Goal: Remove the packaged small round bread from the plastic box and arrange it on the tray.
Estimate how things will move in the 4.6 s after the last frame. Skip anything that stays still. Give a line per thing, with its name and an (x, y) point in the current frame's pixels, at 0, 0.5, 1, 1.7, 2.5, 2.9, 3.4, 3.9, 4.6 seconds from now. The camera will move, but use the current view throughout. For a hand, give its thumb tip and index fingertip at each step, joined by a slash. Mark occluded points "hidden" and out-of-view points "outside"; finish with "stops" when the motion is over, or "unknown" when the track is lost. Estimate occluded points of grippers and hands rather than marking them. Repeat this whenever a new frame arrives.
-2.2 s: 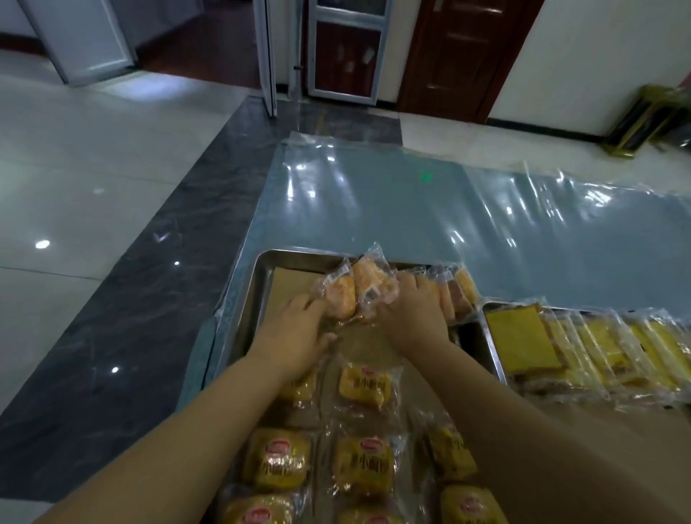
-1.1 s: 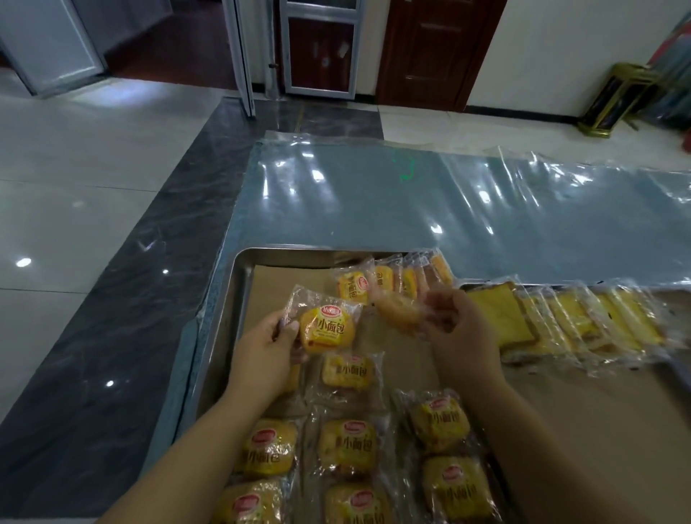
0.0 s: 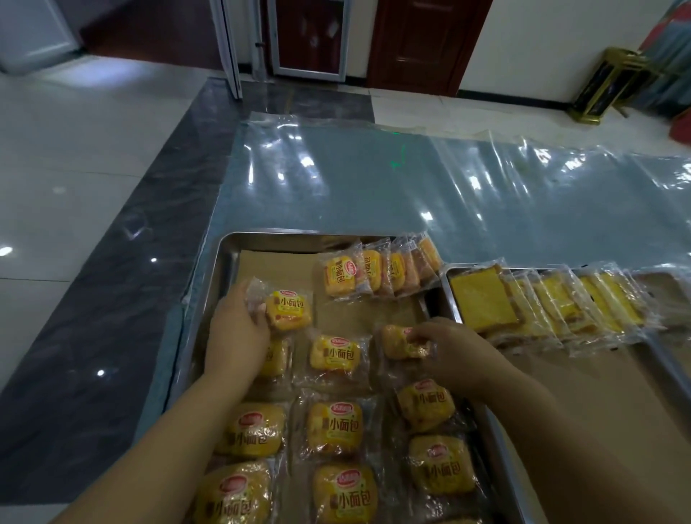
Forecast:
packaged small round bread: (287, 309) (269, 302) (262, 302) (261, 310) stops
packaged small round bread: (341, 274) (341, 274) (340, 273) (328, 315) (334, 319) stops
packaged small round bread: (371, 269) (371, 269) (371, 269) (371, 269) (362, 251) (312, 265) (274, 266) (261, 266) (260, 262)
packaged small round bread: (396, 270) (396, 270) (396, 270) (396, 270) (396, 270) (396, 270) (378, 274) (336, 252) (325, 259)
left hand: (262, 304)/(254, 277) (296, 324)/(291, 298) (288, 331)/(285, 301) (290, 334)/(280, 310) (326, 304)/(328, 284) (301, 265)/(297, 255) (270, 259)/(275, 245) (274, 280)/(281, 265) (301, 283)/(304, 264)
right hand: (412, 357)/(403, 332) (386, 369)/(387, 334) (350, 279)/(364, 260) (344, 300)/(326, 288) (383, 252)/(382, 248) (339, 278)/(342, 266) (395, 278)/(400, 269) (337, 264)/(340, 272) (350, 275)/(351, 263)

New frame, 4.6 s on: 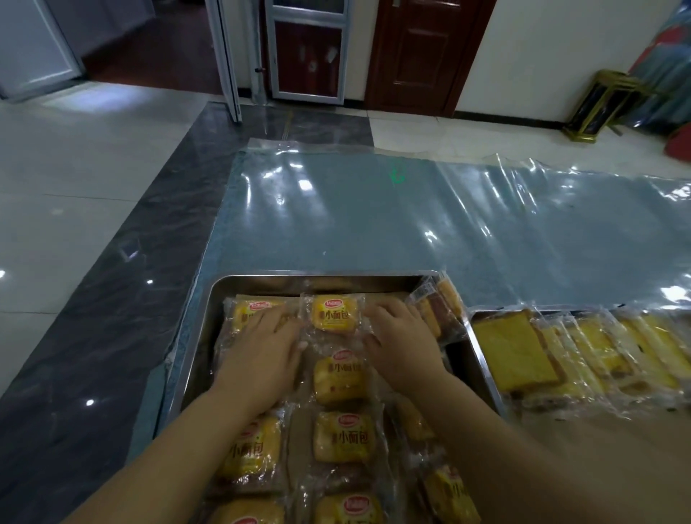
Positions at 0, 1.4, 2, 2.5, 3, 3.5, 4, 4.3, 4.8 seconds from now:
packaged small round bread: (431, 313) (404, 336) (417, 327) (407, 370) stops
packaged small round bread: (450, 299) (441, 299) (459, 284) (470, 276) (416, 318) (423, 310) (414, 324) (412, 301) (420, 305)
left hand: (305, 339)/(308, 314) (399, 360)/(406, 330) (407, 301)/(413, 292) (433, 334)/(449, 307) (403, 344)/(393, 335) (401, 313)/(405, 315) (407, 341)/(404, 308) (408, 304)/(410, 283) (393, 298)/(388, 273)
right hand: (362, 327)/(362, 311) (450, 315)/(447, 299) (487, 286)/(482, 277) (497, 281)/(492, 277) (457, 327)/(455, 343) (451, 282)/(445, 278) (433, 333)/(423, 308) (431, 319)/(423, 305) (437, 288)/(436, 281)

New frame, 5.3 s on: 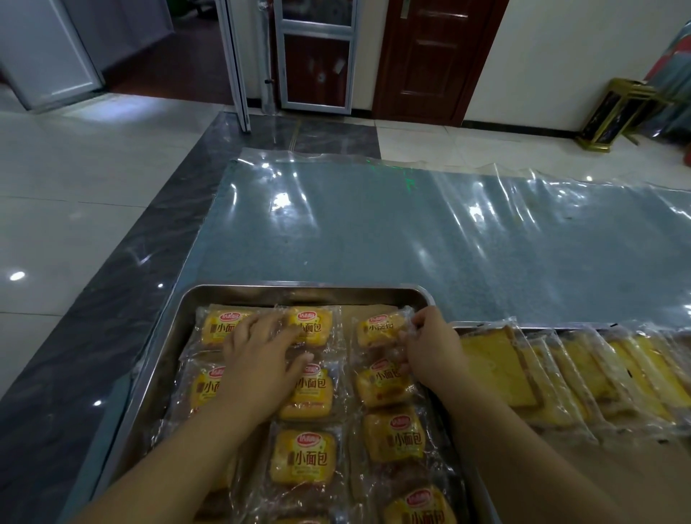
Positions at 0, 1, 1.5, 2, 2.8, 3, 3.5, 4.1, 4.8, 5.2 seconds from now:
left hand: (311, 350)/(303, 319) (311, 363)/(300, 317) (336, 425)/(333, 377) (340, 431)/(332, 373) outside/(332, 466) outside/(331, 458) outside outside outside outside
right hand: (404, 330)/(409, 319) (354, 350)/(351, 323) (365, 412)/(364, 368) (368, 413)/(371, 367) outside/(400, 494) outside/(398, 488) outside outside outside outside

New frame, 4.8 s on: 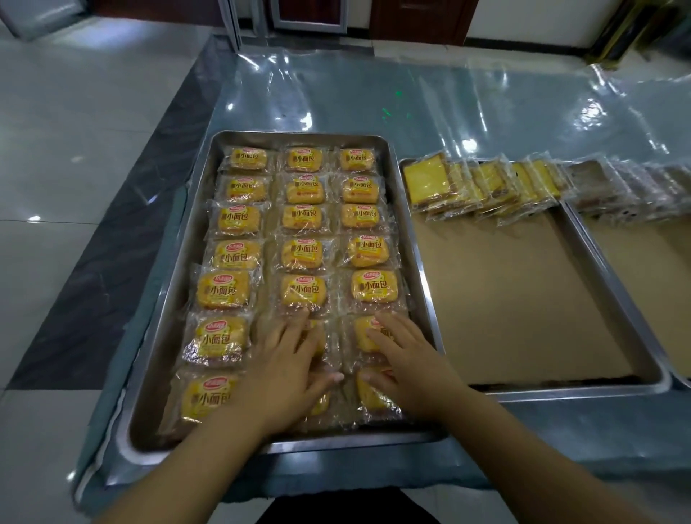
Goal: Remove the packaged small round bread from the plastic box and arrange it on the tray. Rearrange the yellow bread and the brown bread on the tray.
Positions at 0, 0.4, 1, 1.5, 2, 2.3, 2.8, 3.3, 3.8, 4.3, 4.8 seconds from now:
packaged yellow bread slice: (428, 180) (428, 180) (428, 180) (428, 180) (430, 180) (421, 198) (465, 201) (470, 313) (470, 327) (473, 362) (466, 369)
packaged yellow bread slice: hidden hidden (450, 188) (450, 188) (450, 188) (453, 191) (500, 186) (551, 309) (542, 328) (559, 354) (563, 357)
left hand: (341, 370)/(322, 314) (332, 387)/(319, 326) (366, 315)/(365, 303) (450, 236)/(449, 236) (428, 175)/(430, 157) (434, 172)/(428, 153) (472, 177)/(457, 171) (481, 290)/(454, 255) (513, 323)/(495, 294) (522, 349)/(493, 320) (490, 225)/(478, 213)
right hand: (361, 372)/(365, 321) (358, 380)/(360, 329) (443, 316)/(437, 308) (508, 230)/(503, 229) (475, 202)/(475, 202) (482, 206)/(471, 198) (537, 189)/(536, 181) (591, 274)/(593, 276) (568, 328)/(546, 294) (587, 342)/(563, 311) (539, 206)/(534, 194)

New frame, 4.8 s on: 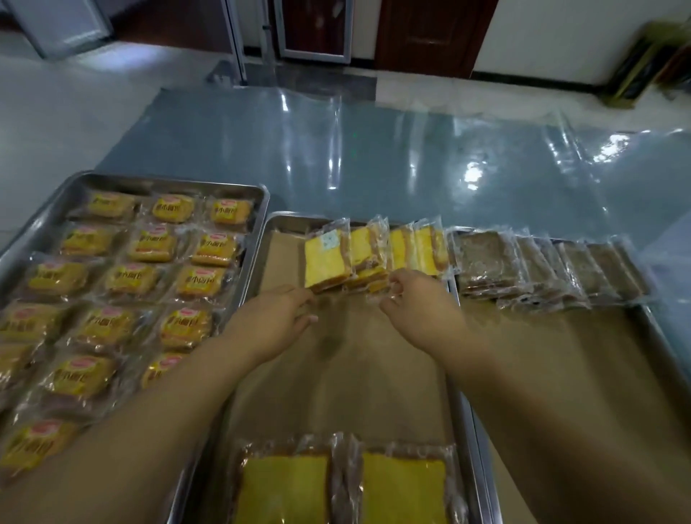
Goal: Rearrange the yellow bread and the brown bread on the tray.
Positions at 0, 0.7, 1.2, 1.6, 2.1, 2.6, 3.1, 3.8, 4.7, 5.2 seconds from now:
packaged yellow bread slice: (326, 258) (330, 273) (295, 298) (320, 381) (301, 379) (291, 391) (282, 399) stops
packaged yellow bread slice: hidden (396, 245) (381, 276) (404, 330) (389, 375) (389, 393) (399, 398) stops
packaged yellow bread slice: (365, 250) (365, 250) (365, 250) (365, 250) (365, 250) (365, 250) (365, 250) (340, 277) (300, 303) (300, 303)
packaged yellow bread slice: hidden hidden hidden (398, 254) (398, 254) (398, 254) (398, 254) (383, 252) (329, 263) (300, 250)
packaged yellow bread slice: hidden hidden hidden (424, 248) (424, 248) (424, 248) (424, 248) (424, 248) (412, 253) (413, 259)
left hand: (317, 312)/(316, 294) (328, 266)/(317, 232) (283, 286)/(276, 267) (334, 373)/(325, 351) (312, 392)/(300, 357) (311, 406)/(297, 379) (342, 267)/(340, 246) (334, 279)/(322, 259) (338, 297)/(334, 260) (321, 293)/(302, 256)
right hand: (377, 294)/(386, 276) (372, 257)/(379, 252) (413, 274)/(420, 273) (434, 312)/(442, 309) (385, 406)/(379, 367) (375, 404)/(389, 383) (401, 270)/(420, 254) (407, 272)/(404, 246) (390, 275)/(388, 260) (402, 271)/(438, 252)

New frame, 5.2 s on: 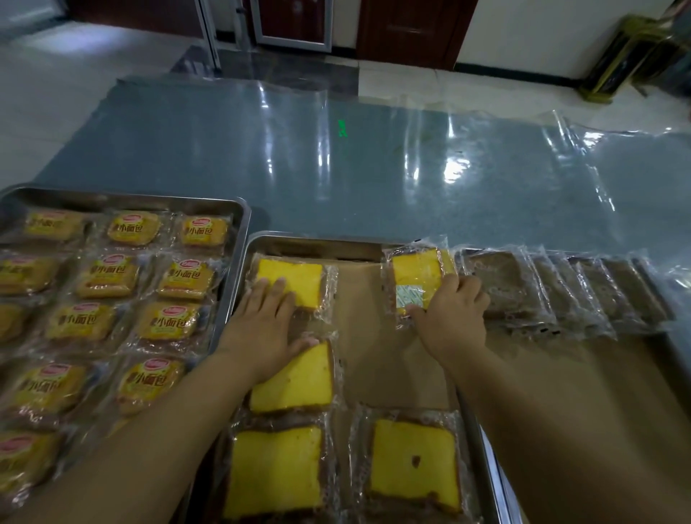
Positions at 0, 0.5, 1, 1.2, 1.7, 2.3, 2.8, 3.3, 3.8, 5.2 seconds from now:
packaged yellow bread slice: outside outside outside outside outside outside outside outside outside (282, 516)
packaged yellow bread slice: (295, 379) (295, 379) (295, 379) (295, 379) (295, 379) (295, 379) (298, 385) (289, 356) (288, 348) (288, 348)
packaged yellow bread slice: (417, 281) (405, 306) (396, 343) (396, 357) (397, 360) (397, 360) (390, 357) (399, 347) stops
packaged yellow bread slice: (447, 264) (447, 264) (447, 264) (447, 264) (412, 277) (392, 278) stops
left hand: (317, 335)/(292, 285) (337, 330)/(323, 294) (374, 364)/(385, 352) (368, 388)/(375, 374) (325, 309)/(320, 282) (323, 303)/(318, 277) (315, 362)/(312, 334) (314, 373)/(310, 336) (312, 407)/(306, 368) outside
right hand: (409, 303)/(449, 280) (427, 327)/(438, 291) (427, 381)/(411, 368) (421, 361)/(422, 343) (398, 299)/(399, 269) (376, 302)/(379, 279) (379, 364)/(382, 334) (382, 372)/(378, 345) (400, 410)/(397, 378) outside

